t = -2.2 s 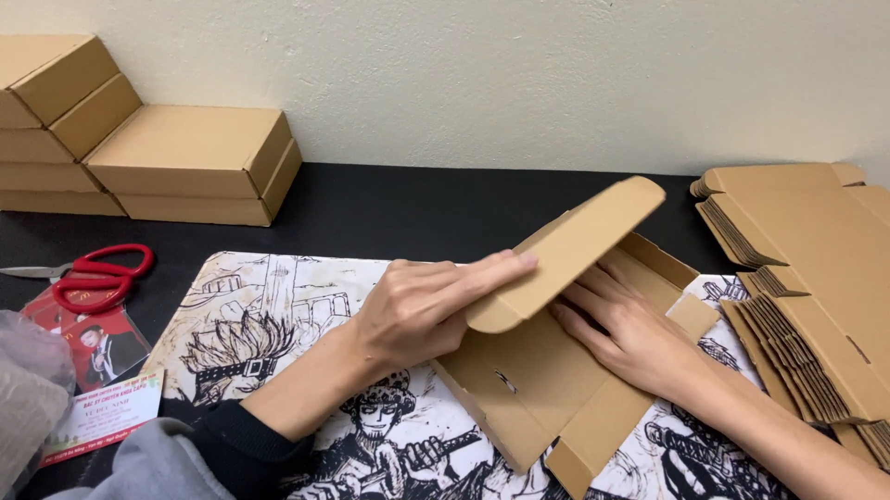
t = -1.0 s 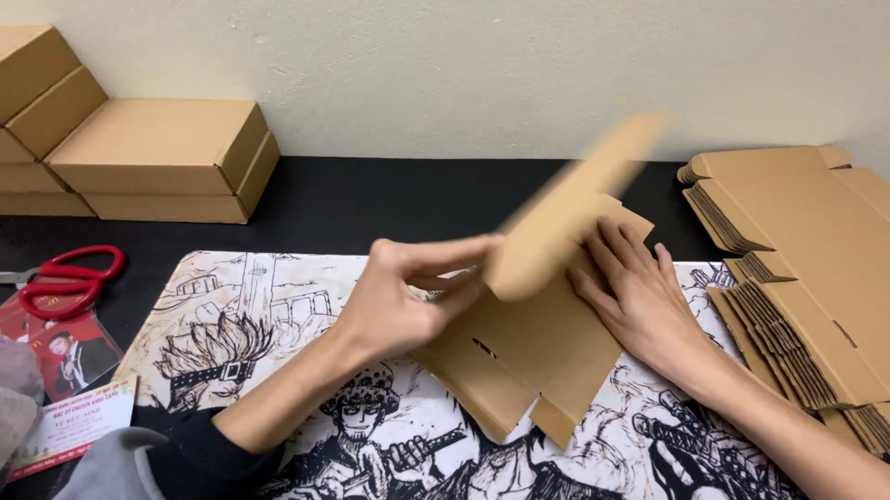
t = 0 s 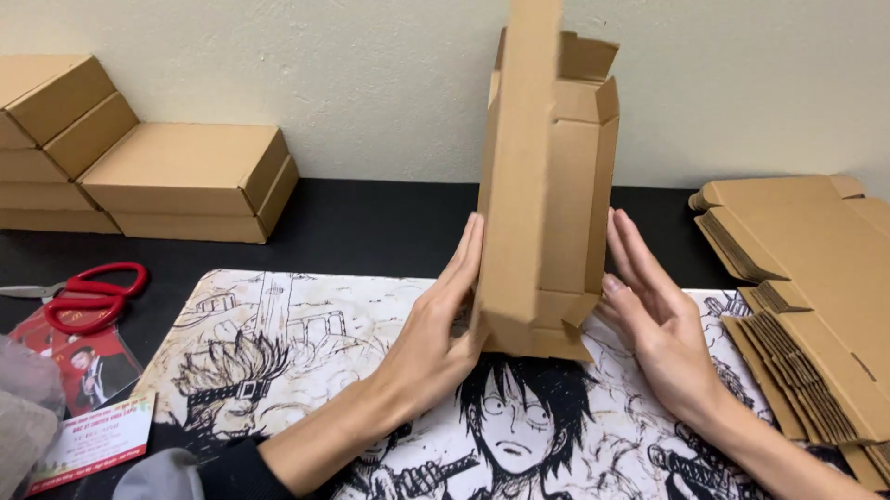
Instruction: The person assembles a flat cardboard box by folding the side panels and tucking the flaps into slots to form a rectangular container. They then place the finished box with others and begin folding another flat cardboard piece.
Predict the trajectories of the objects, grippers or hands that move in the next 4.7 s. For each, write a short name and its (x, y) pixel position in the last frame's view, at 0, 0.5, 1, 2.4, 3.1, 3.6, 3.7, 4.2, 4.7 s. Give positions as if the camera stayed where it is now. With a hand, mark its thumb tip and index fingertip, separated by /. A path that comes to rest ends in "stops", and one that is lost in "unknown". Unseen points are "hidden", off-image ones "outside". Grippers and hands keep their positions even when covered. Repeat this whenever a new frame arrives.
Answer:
brown cardboard mailer box: (545, 208) (557, 219) (550, 219) (541, 227) (469, 201) (468, 203) (467, 200) (494, 190) (545, 184)
left hand: (513, 319)/(477, 216) (491, 325)/(505, 228) (500, 334)/(511, 235) (481, 280)/(466, 215) (417, 239)/(398, 234) (423, 227)/(395, 237) (425, 228)/(399, 236) (458, 262)/(438, 322) (482, 281)/(485, 268)
right hand: (610, 287)/(623, 215) (671, 250)/(616, 226) (612, 275)/(600, 230) (607, 283)/(607, 224) (612, 291)/(626, 216) (596, 307)/(618, 212) (606, 300)/(623, 216) (600, 293)/(625, 216) (586, 301)/(643, 201)

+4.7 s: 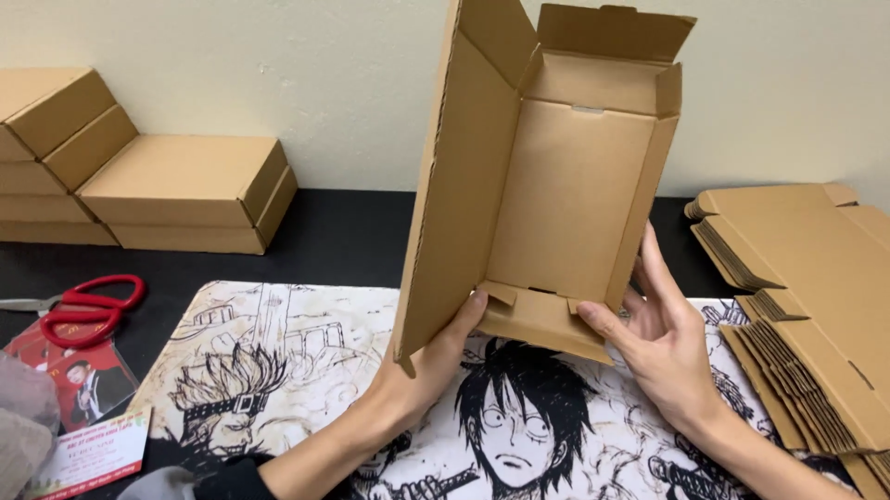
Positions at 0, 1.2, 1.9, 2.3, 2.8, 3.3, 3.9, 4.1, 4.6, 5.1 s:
brown cardboard mailer box: (542, 194) (539, 207) (553, 225) (580, 220) (547, 273) (549, 291) (599, 211) (603, 200) (503, 288) (564, 207)
left hand: (481, 292)/(484, 279) (492, 292)/(495, 292) (481, 297)/(468, 274) (457, 275)/(452, 293) (432, 219)/(453, 251) (409, 222)/(450, 241) (505, 304)/(468, 242) (507, 317)/(474, 251) (490, 336)/(472, 319) (551, 344)/(545, 298)
right hand: (585, 312)/(640, 212) (497, 373)/(516, 305) (508, 366)/(515, 347) (518, 363)/(523, 347) (593, 299)/(568, 297) (622, 299)/(570, 316) (599, 289)/(596, 272) (614, 277)/(601, 275) (571, 315)/(575, 291) (589, 281)/(562, 269)

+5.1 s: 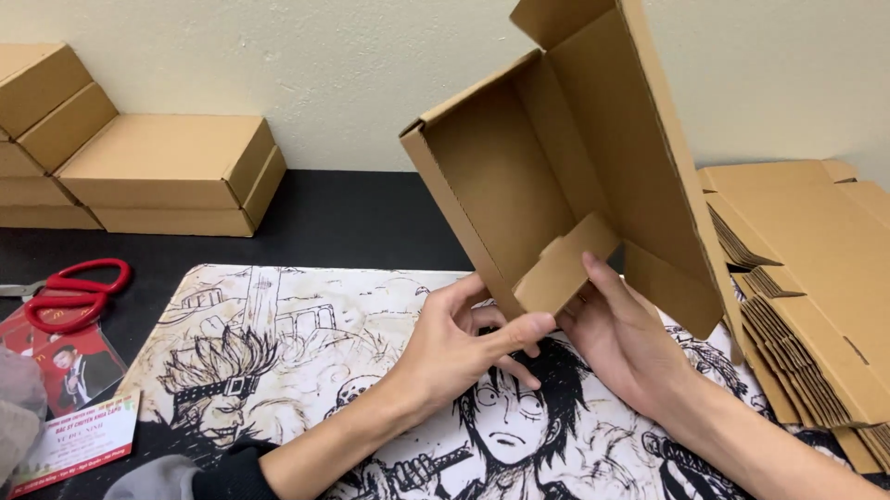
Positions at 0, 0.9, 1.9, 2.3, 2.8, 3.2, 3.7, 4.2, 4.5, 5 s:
brown cardboard mailer box: (563, 181) (577, 239) (632, 238) (656, 244) (624, 199) (622, 206) (566, 193) (589, 247) (572, 214) (558, 196)
left hand: (549, 321)/(544, 275) (477, 311)/(539, 332) (567, 375)/(553, 325) (544, 359)/(541, 343) (538, 339)/(527, 326) (534, 343)/(521, 315) (550, 342)/(521, 295) (497, 321)/(459, 201) (478, 307)/(425, 211) (488, 269)/(457, 201)
right hand: (589, 258)/(561, 246) (533, 335)/(521, 322) (552, 300)/(553, 293) (564, 294)/(560, 298) (568, 281)/(570, 287) (567, 286)/(564, 293) (600, 257)/(576, 262) (647, 233)/(620, 220) (646, 237)/(622, 222) (650, 221)/(625, 188)

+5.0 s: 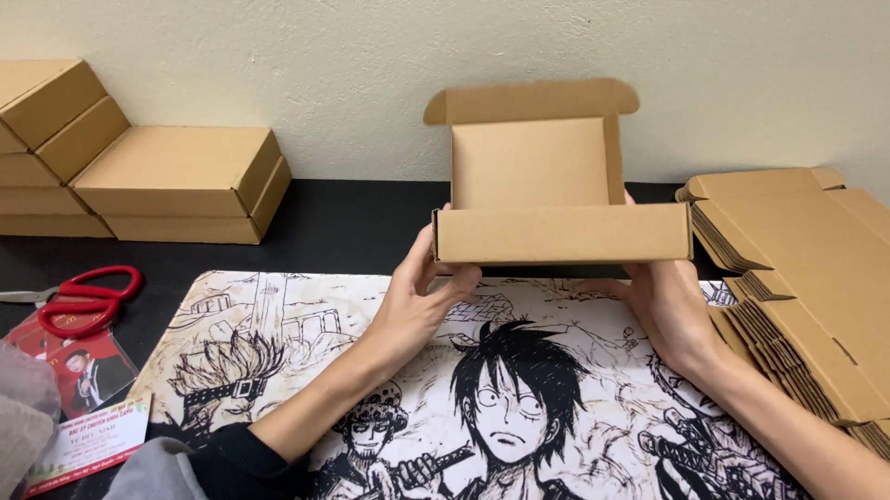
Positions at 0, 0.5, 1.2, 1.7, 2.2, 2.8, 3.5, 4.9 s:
brown cardboard mailer box: (553, 201) (543, 208) (538, 236) (532, 257) (522, 259) (522, 256) (519, 264) (521, 267)
left hand: (487, 271)/(457, 207) (472, 256)/(456, 234) (474, 270)/(441, 212) (466, 266)/(427, 202) (449, 252)/(407, 181) (449, 253)/(408, 180) (449, 251)/(433, 215) (409, 235)/(424, 218)
right hand: (641, 224)/(617, 193) (631, 254)/(631, 216) (600, 265)/(622, 211) (593, 277)/(621, 223) (601, 277)/(635, 204) (600, 275)/(631, 207) (601, 272)/(620, 221) (641, 252)/(628, 208)

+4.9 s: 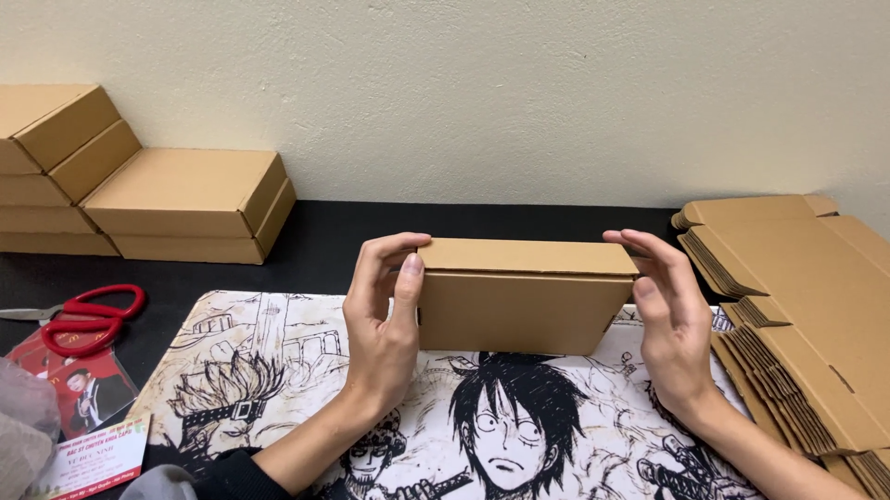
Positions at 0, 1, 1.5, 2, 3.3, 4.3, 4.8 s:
brown cardboard mailer box: (521, 292) (514, 293) (408, 216) (294, 175) (169, 159) (216, 181) (216, 181)
flat die-cut cardboard sheet: (807, 303) (807, 303) (807, 303) (807, 303) (807, 303) (807, 303) (739, 236)
left hand: (413, 260)/(428, 243) (414, 253)/(422, 239) (330, 240)/(319, 201) (301, 250)/(278, 232) (210, 203)/(171, 207) (321, 226)/(311, 205) (385, 264)/(383, 244)
right hand: (639, 279)/(626, 235) (614, 267)/(593, 267) (476, 253)/(473, 213) (351, 206)/(345, 172) (241, 191)/(227, 159) (602, 257)/(641, 274) (597, 291)/(621, 286)

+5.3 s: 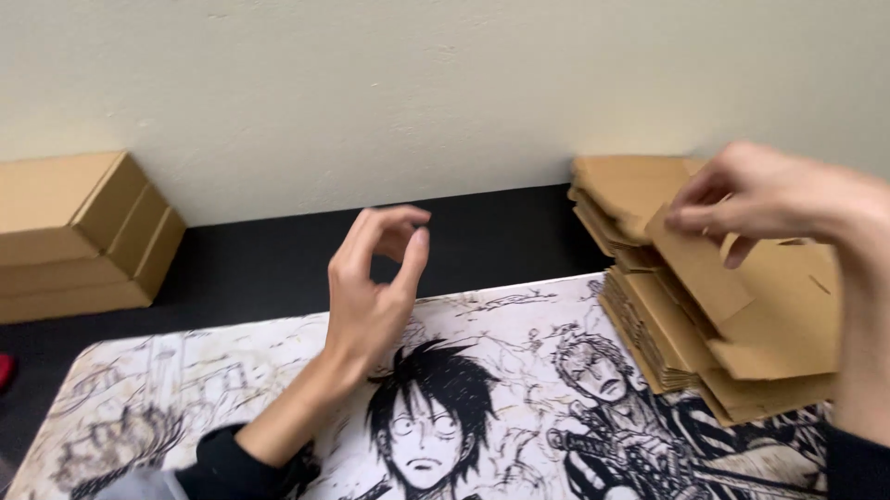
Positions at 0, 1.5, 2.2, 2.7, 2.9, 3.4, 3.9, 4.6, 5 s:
flat die-cut cardboard sheet: (772, 285) (563, 407) (550, 401) (555, 399) (553, 400) (557, 402) stops
left hand: (422, 233)/(429, 223) (467, 294)/(451, 257) (465, 278)/(455, 248) (515, 274)/(494, 247) stops
right hand: (674, 220)/(669, 230) (584, 255)/(577, 235) (576, 267)/(584, 245) (576, 269)/(587, 245) (575, 267)/(587, 244) (574, 268)/(586, 248) (570, 263)/(587, 247) stops

